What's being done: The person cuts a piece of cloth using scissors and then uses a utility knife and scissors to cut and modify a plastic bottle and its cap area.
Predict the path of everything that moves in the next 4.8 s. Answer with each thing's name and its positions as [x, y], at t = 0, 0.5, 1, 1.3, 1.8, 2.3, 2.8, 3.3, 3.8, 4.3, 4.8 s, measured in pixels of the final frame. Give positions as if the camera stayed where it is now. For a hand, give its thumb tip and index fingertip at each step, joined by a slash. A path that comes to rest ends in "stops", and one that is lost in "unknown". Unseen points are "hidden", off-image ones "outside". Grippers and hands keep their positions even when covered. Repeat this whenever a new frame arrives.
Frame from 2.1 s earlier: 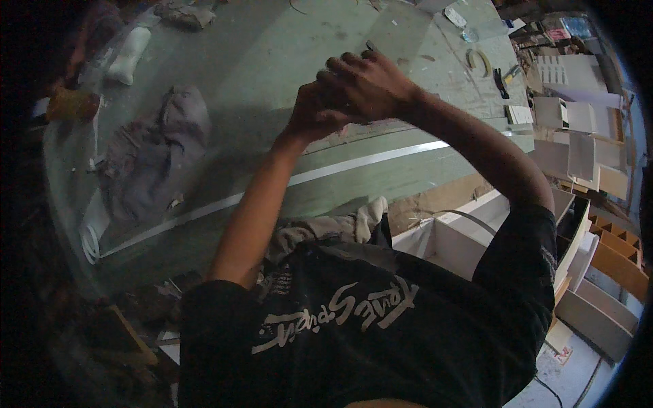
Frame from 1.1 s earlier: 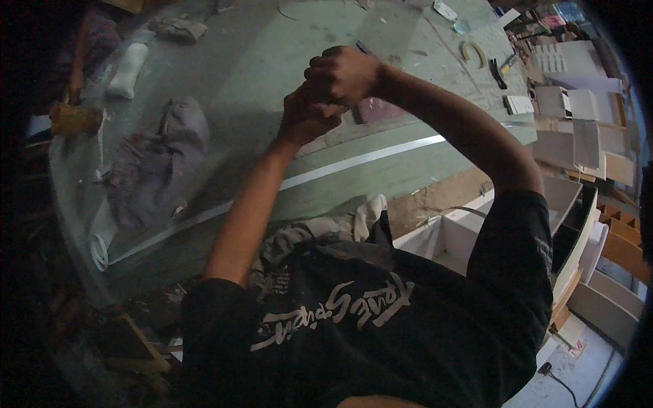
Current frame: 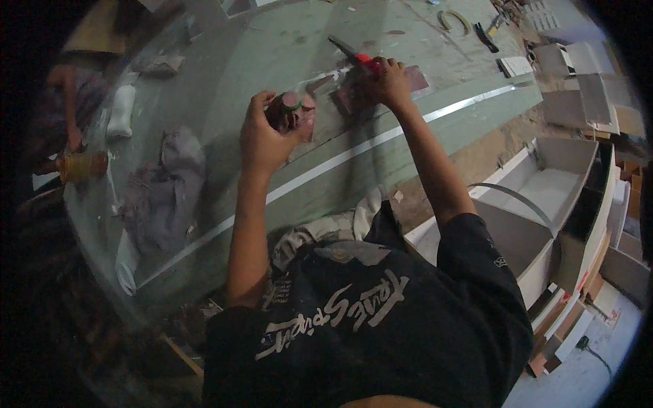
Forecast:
red utility knife: [367, 62] [365, 61] [331, 102] [328, 103] [310, 140] [293, 147] [295, 157] [301, 170] [306, 134] [241, 140] [227, 147]
plastic bottle of amber liquid with green neck ring: [293, 112] [290, 118] [295, 123] [296, 119] [297, 122] [295, 128] [293, 127] [287, 127] [251, 117] [239, 126] [234, 130]
pink cloth strip: [278, 114] [271, 124] [275, 123] [279, 126] [277, 132] [271, 150] [265, 138] [244, 135] [225, 131] [210, 140] [201, 144]
left hand: [308, 122]/[275, 95] [267, 129]/[267, 113] [272, 127]/[277, 112] [284, 130]/[282, 116] [287, 133]/[277, 125] [279, 143]/[274, 134] [265, 137]/[270, 127] [257, 128]/[252, 124] [238, 121]/[235, 115] [227, 126]/[223, 119] [210, 137]/[214, 129]
right hand: [364, 77]/[376, 66] [367, 76]/[369, 72] [301, 140]/[312, 114] [299, 131]/[307, 109] [321, 153]/[314, 161] [306, 156]/[304, 171] [305, 165]/[306, 187] [311, 179]/[315, 198] [315, 149]/[314, 174] [249, 149]/[254, 177] [237, 154]/[241, 175]

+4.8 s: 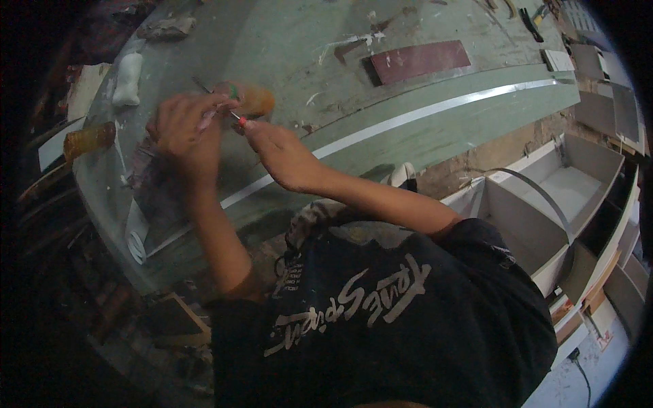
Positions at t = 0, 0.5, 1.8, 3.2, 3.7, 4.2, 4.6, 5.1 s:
red utility knife: [239, 119] [242, 122] [241, 125] [239, 124] [276, 115] [356, 66] [248, 126] [303, 116]
plastic bottle of amber liquid with green neck ring: [248, 99] [250, 100] [237, 106] [237, 112] [248, 110] [242, 116] [238, 115] [245, 117]
pink cloth strip: [209, 116] [216, 111] [213, 131] [213, 136] [215, 114] [208, 128] [224, 141] [224, 125]
left hand: [220, 107]/[224, 99] [217, 108]/[229, 83] [218, 119]/[222, 110] [222, 131]/[222, 119] [207, 115]/[210, 95] [218, 113]/[215, 118] [228, 133]/[228, 133] [215, 122]/[218, 111]
right hand: [252, 126]/[256, 148] [251, 124]/[260, 143] [246, 126]/[255, 135] [243, 126]/[261, 134] [285, 119]/[297, 120] [377, 87]/[359, 76] [253, 121]/[263, 129] [310, 113]/[318, 115]

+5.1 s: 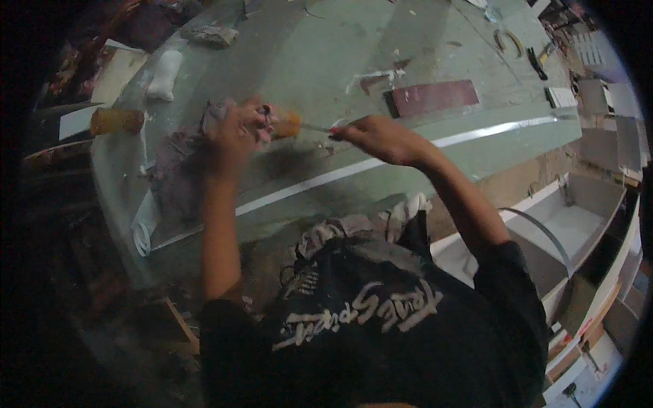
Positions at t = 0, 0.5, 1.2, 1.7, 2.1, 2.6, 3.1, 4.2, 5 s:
red utility knife: [329, 131] [375, 115] [295, 138] [316, 129] [263, 131] [277, 142] [297, 144] [273, 151] [274, 140]
plastic bottle of amber liquid with green neck ring: [280, 121] [282, 116] [265, 113] [265, 113] [265, 113] [263, 120] [259, 120] [265, 127] [262, 122]
pink cloth strip: [257, 126] [262, 119] [223, 170] [249, 147] [247, 146] [234, 144] [214, 139] [221, 166] [212, 154]
left hand: [249, 123]/[255, 112] [261, 118]/[253, 118] [194, 176]/[195, 174] [248, 131]/[254, 138] [250, 140]/[253, 152] [228, 131]/[237, 146] [202, 129]/[215, 141] [204, 159]/[215, 172] [188, 148]/[202, 153]
right hand: [337, 128]/[342, 132] [388, 116]/[382, 124] [296, 138]/[315, 140] [324, 130]/[329, 138] [268, 134]/[288, 144] [278, 145]/[297, 154] [301, 147]/[322, 155] [276, 154]/[294, 161] [282, 141]/[299, 151]

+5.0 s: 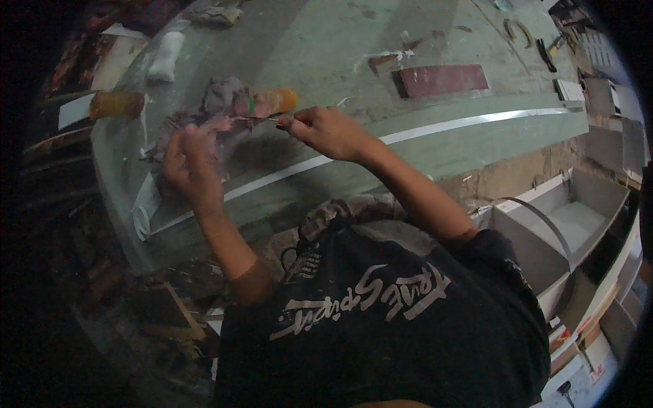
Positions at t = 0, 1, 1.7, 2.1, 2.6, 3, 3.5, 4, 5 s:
red utility knife: [280, 120] [316, 139] [375, 120] [371, 119] [260, 105] [270, 95] [296, 81] [271, 99] [255, 105]
plastic bottle of amber liquid with green neck ring: [268, 102] [273, 88] [273, 88] [271, 92] [267, 92] [272, 86] [268, 89] [261, 89] [259, 89]
pink cloth strip: [217, 130] [170, 112] [239, 45] [255, 54] stops
left hand: [192, 126]/[206, 131] [154, 132]/[161, 138] [242, 59]/[240, 55] [241, 98]/[232, 88] [231, 98]/[208, 98] [236, 97]/[218, 97] [238, 90]/[220, 89] [228, 98]/[211, 94] [229, 101]/[217, 97]
right hand: [288, 122]/[304, 132] [317, 137]/[327, 143] [382, 122]/[383, 134] [380, 124]/[383, 141] [268, 109]/[278, 130] [279, 100]/[282, 124] [306, 88]/[304, 111] [282, 106]/[286, 126] [262, 110]/[271, 122]

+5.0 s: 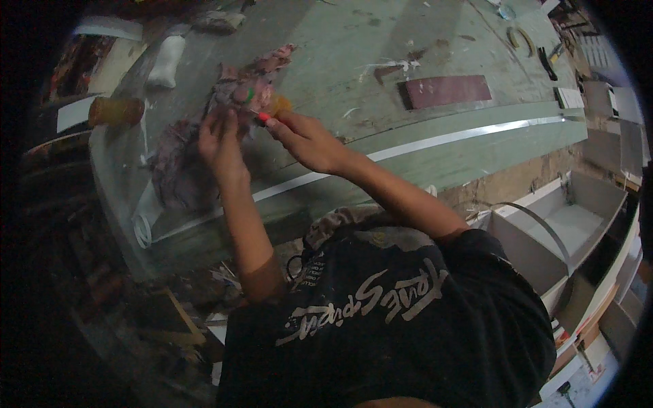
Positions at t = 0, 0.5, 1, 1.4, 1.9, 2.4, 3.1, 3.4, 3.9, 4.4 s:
red utility knife: [262, 118] [251, 121] [292, 166] [329, 149] [352, 129] [291, 122] [253, 113] [269, 113] [293, 110] [264, 113]
plastic bottle of amber liquid with green neck ring: [264, 100] [261, 106] [262, 103] [262, 103] [265, 99] [261, 99] [251, 97] [266, 103] [267, 98] [269, 96]
left hand: [234, 112]/[222, 108] [228, 113]/[207, 121] [161, 100]/[147, 110] [212, 114]/[199, 104] [234, 95]/[232, 92] [230, 101]/[215, 96] [220, 110]/[202, 112] [231, 98]/[213, 97] [237, 92]/[224, 91] [242, 95]/[218, 93]
right hand: [270, 124]/[278, 135] [256, 125]/[270, 137] [297, 160]/[309, 172] [334, 147]/[347, 161] [362, 135]/[366, 153] [298, 130]/[309, 147] [259, 114]/[276, 134] [278, 115]/[290, 136] [302, 119]/[306, 137] [273, 119]/[275, 138]

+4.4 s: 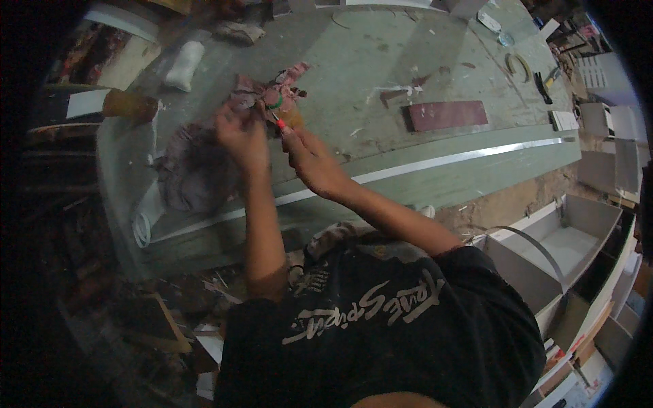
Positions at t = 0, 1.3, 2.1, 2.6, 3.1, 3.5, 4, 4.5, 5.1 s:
red utility knife: [280, 123] [270, 132] [354, 171] [364, 140] [363, 126] [359, 119] [344, 137] [339, 143] [337, 161]
plastic bottle of amber liquid with green neck ring: [284, 109] [284, 117] [285, 115] [290, 116] [343, 122] [341, 119] [343, 124] stops
left hand: [259, 105]/[237, 100] [252, 101]/[231, 105] [266, 95]/[270, 87] [277, 98]/[278, 80] [315, 115]/[306, 110] [325, 127]/[313, 114] [320, 123]/[303, 116] [321, 125]/[305, 116] [298, 108]/[288, 110]
right hand: [287, 130]/[287, 148] [278, 142]/[287, 164] [358, 173]/[370, 189] [370, 144]/[370, 159] [338, 134]/[354, 118] [342, 133]/[344, 110] [356, 145]/[350, 156] [349, 149]/[348, 167] [343, 161]/[344, 182]

